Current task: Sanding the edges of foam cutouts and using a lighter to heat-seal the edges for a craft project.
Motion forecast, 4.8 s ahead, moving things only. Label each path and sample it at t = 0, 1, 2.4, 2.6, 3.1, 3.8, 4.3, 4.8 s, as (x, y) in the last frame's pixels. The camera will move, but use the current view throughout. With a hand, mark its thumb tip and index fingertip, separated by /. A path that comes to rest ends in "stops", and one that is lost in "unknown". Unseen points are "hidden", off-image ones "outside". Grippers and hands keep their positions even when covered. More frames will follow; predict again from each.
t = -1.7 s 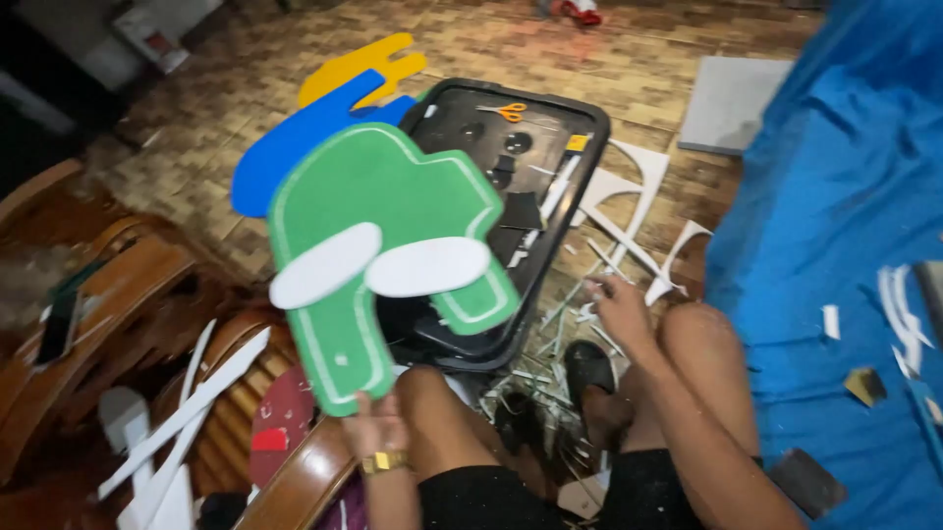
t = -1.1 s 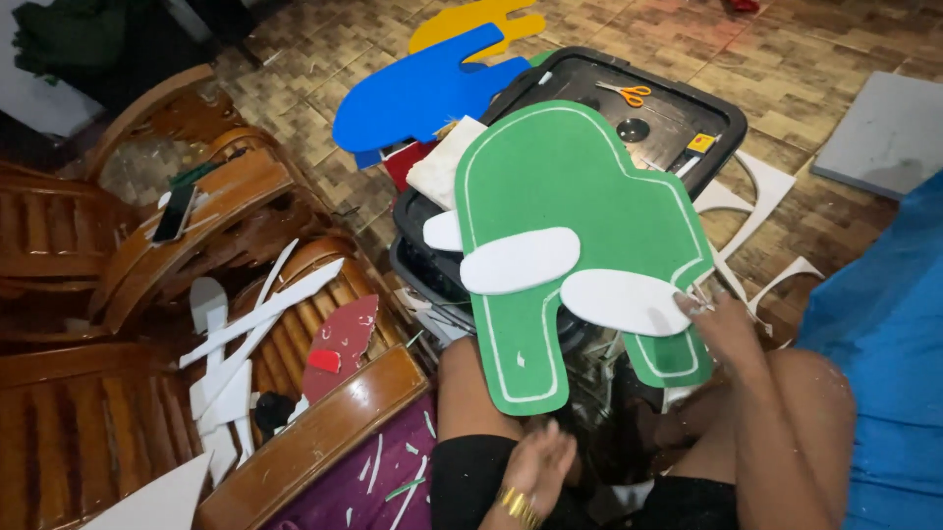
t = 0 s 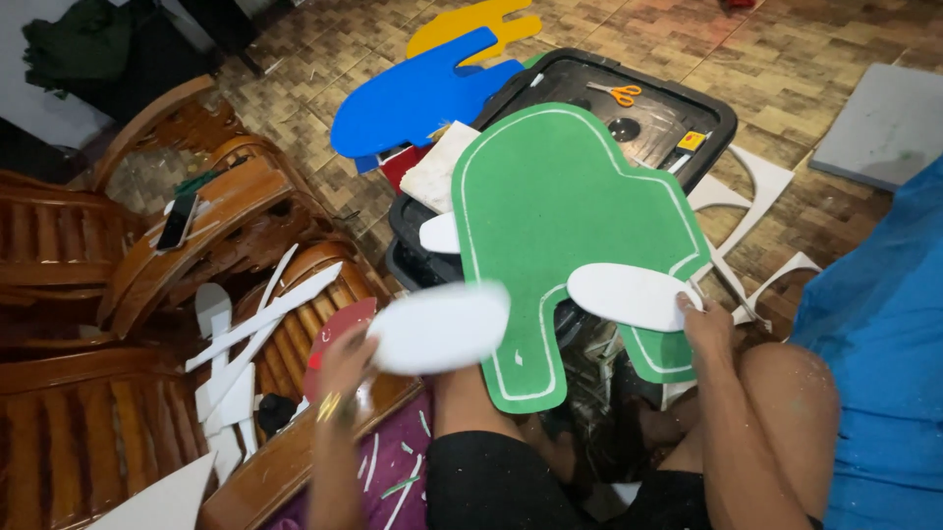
green foam character cutout: (572, 236) (572, 236) (580, 194) (571, 202) (573, 207) (556, 251) (569, 227) (569, 227)
white foam oval: (438, 328) (371, 493) stops
white foam oval: (634, 297) (638, 294) (487, 168) (485, 174) (479, 178) (528, 150) (579, 252) (558, 238)
left hand: (377, 340)/(367, 327) (454, 302)/(437, 293) (456, 222)/(434, 208) (457, 218)/(433, 209) (452, 219)/(433, 214) (459, 229)/(437, 232) (588, 265)/(583, 254) (566, 258)/(564, 244)
right hand: (683, 295)/(697, 302) (692, 299)/(697, 303) (522, 139)/(540, 122) (519, 149)/(535, 131) (532, 141)/(538, 117) (594, 181)/(599, 180) (716, 371)/(723, 332) outside

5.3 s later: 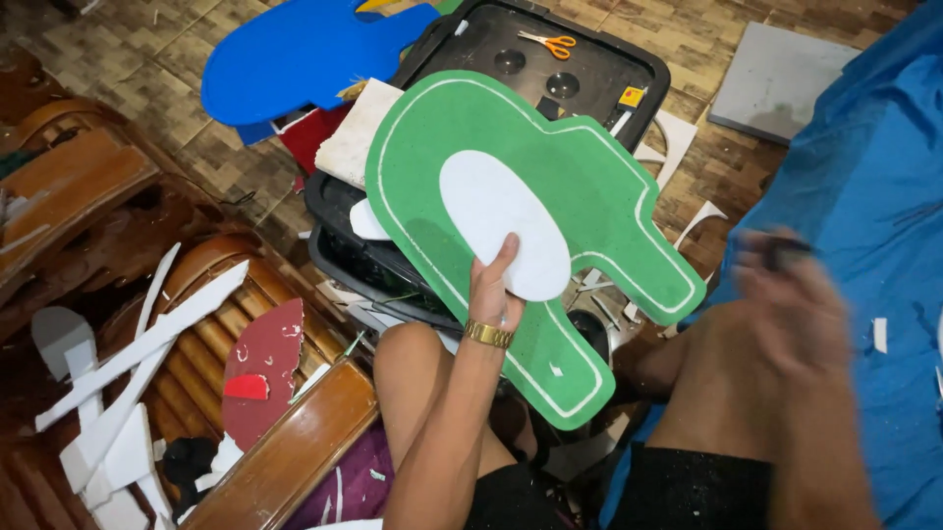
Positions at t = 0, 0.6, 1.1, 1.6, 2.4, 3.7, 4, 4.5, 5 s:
white foam oval: (504, 224) (469, 218) (473, 219) (487, 223) (481, 227) (437, 230) (445, 223) (457, 222) (467, 207)
small dark sandpaper piece: (781, 253) (524, 234) (543, 257) (569, 166) (532, 218) (515, 250) (543, 262) (517, 231) (511, 283)
left hand: (511, 243)/(511, 227) (489, 228)/(473, 223) (488, 227)/(474, 223) (501, 232)/(489, 227) (496, 233)/(483, 228) (446, 227)/(436, 225) (449, 223)/(444, 220) (463, 227)/(452, 221) (480, 227)/(469, 218)
right hand: (794, 261)/(778, 228) (517, 240)/(520, 211) (535, 261)/(546, 236) (568, 172)/(561, 158) (526, 229)/(525, 212) (507, 259)/(516, 232) (534, 272)/(540, 264) (515, 243)/(513, 225) (522, 279)/(511, 279)

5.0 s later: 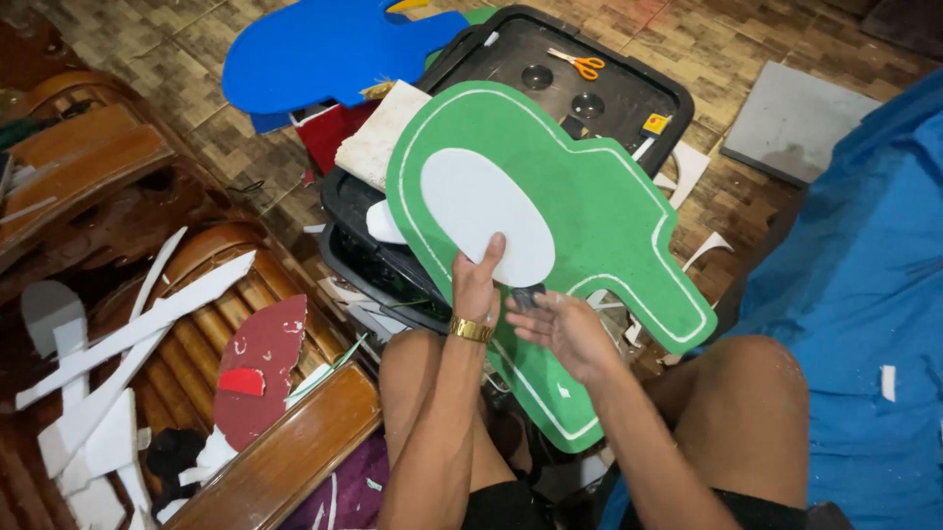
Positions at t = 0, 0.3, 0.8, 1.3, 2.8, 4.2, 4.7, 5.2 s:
green foam character cutout: (548, 221) (548, 221) (548, 221) (548, 221) (568, 270) (547, 275) (487, 223) (469, 236)
white foam oval: (488, 216) (478, 225) (510, 227) (532, 242) (714, 202) (840, 397) stops
small dark sandpaper piece: (526, 296) (558, 286) (611, 253) (599, 248) (500, 200) stops
grey rectangular block: hidden hidden hidden hidden outside outside outside (820, 276)
left hand: (499, 237)/(488, 227) (495, 233)/(484, 221) (509, 239)/(499, 227) (547, 255)/(537, 249) (485, 254)/(464, 233) (439, 278)/(422, 280) (371, 264)/(359, 264) (354, 267)/(343, 269)
right hand: (539, 293)/(526, 293) (571, 285)/(553, 287) (619, 251)/(606, 255) (597, 257)/(602, 240) outside unknown

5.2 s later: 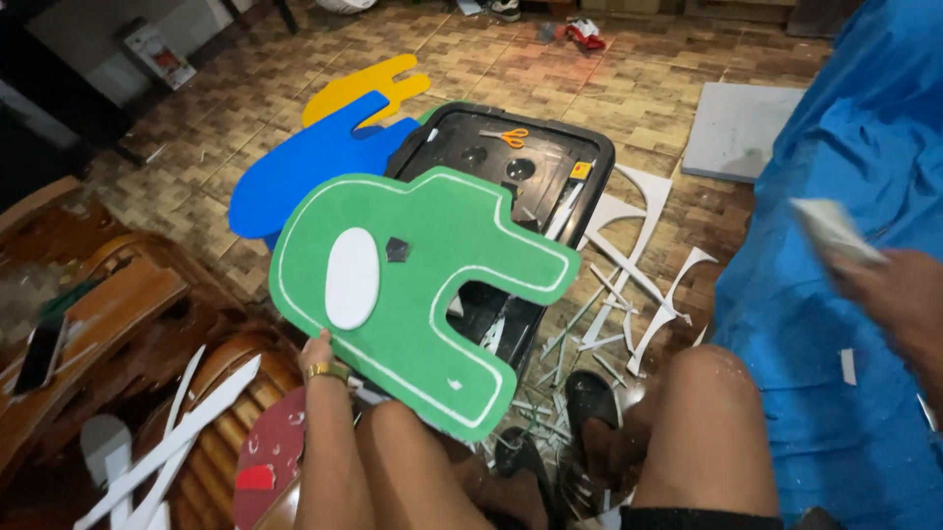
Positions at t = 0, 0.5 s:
green foam character cutout: (413, 283) (429, 293)
grey rectangular block: (712, 241) (581, 188)
left hand: (322, 332)/(316, 337) (340, 335)/(332, 337)

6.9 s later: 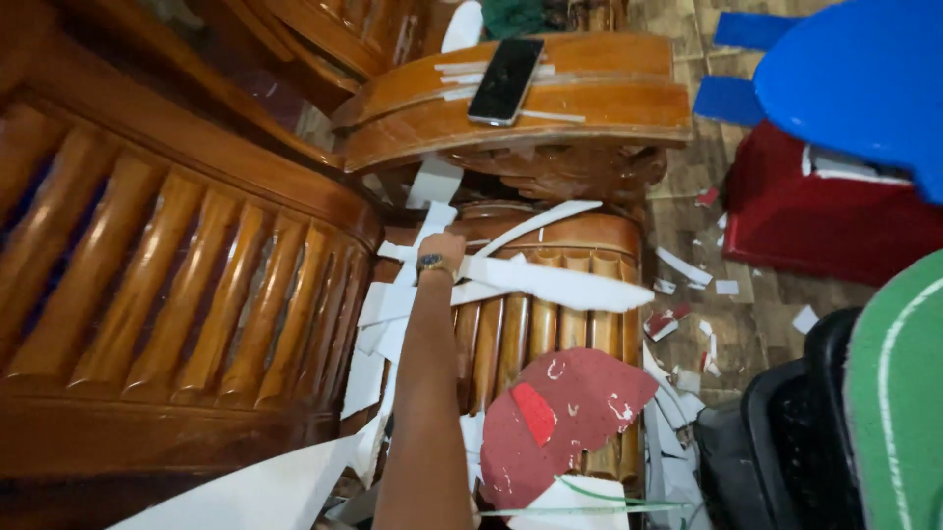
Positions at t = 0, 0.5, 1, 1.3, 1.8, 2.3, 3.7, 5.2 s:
left hand: (457, 249)/(459, 254) (622, 376)/(642, 345) outside outside outside outside outside outside

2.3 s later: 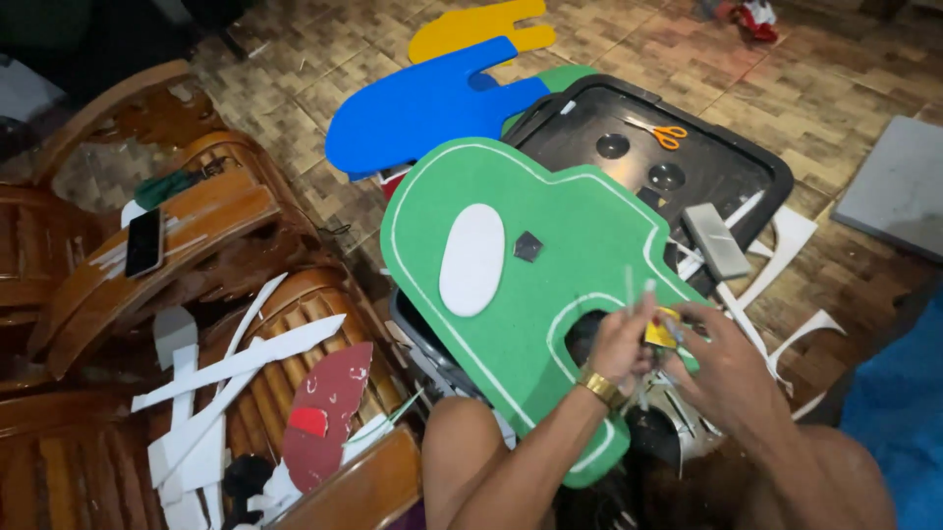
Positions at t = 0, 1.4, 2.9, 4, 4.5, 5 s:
yellow matchbox: (662, 330) (690, 368) (637, 313) (643, 321) (642, 319) (655, 331)
small white candle: (648, 296) (663, 341) (627, 308) (633, 312) (631, 308) (629, 305)
translucent glue stick: (629, 289) (655, 327) (616, 297) stops
matchstick: hidden (692, 326) hidden (665, 305) (738, 301) hidden
left hand: (642, 297)/(648, 323) (682, 361)/(670, 376) (637, 313)/(633, 304) (644, 315)/(628, 326) (643, 319)/(636, 313) (651, 322)/(646, 326)
right hand: (676, 356)/(666, 321) (709, 330)/(707, 321) (697, 306)/(695, 299) (689, 304)/(680, 307) (749, 303)/(757, 296) (661, 324)/(664, 308)

